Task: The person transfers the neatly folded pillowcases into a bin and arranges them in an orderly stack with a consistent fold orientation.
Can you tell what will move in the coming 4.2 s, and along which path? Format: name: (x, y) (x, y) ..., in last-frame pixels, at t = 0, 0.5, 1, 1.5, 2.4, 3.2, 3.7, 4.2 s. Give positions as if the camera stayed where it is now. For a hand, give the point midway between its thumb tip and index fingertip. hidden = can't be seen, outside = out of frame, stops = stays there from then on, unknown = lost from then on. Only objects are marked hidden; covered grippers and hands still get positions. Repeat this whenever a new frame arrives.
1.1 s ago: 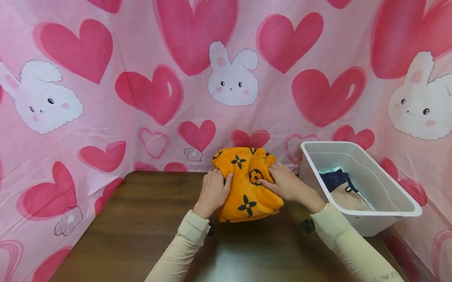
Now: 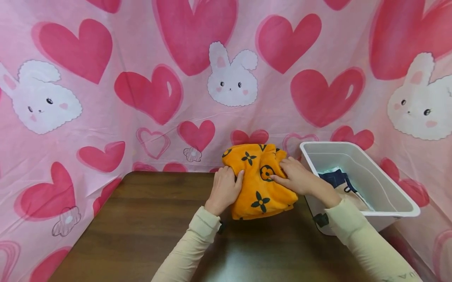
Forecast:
folded orange patterned pillowcase: (259, 181) (263, 178) (268, 175) (273, 172) (284, 168) (295, 166) (306, 164) (322, 163)
left hand: (239, 177) (242, 175) (247, 171) (253, 168) (263, 165) (274, 163) (282, 160) (297, 158)
right hand: (274, 177) (279, 174) (284, 171) (291, 169) (302, 165) (311, 161) (323, 160) (341, 160)

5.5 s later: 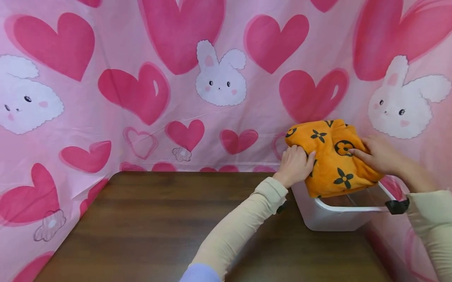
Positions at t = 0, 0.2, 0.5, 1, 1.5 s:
right hand: (351, 150) (355, 149) (360, 149) (360, 152) unknown

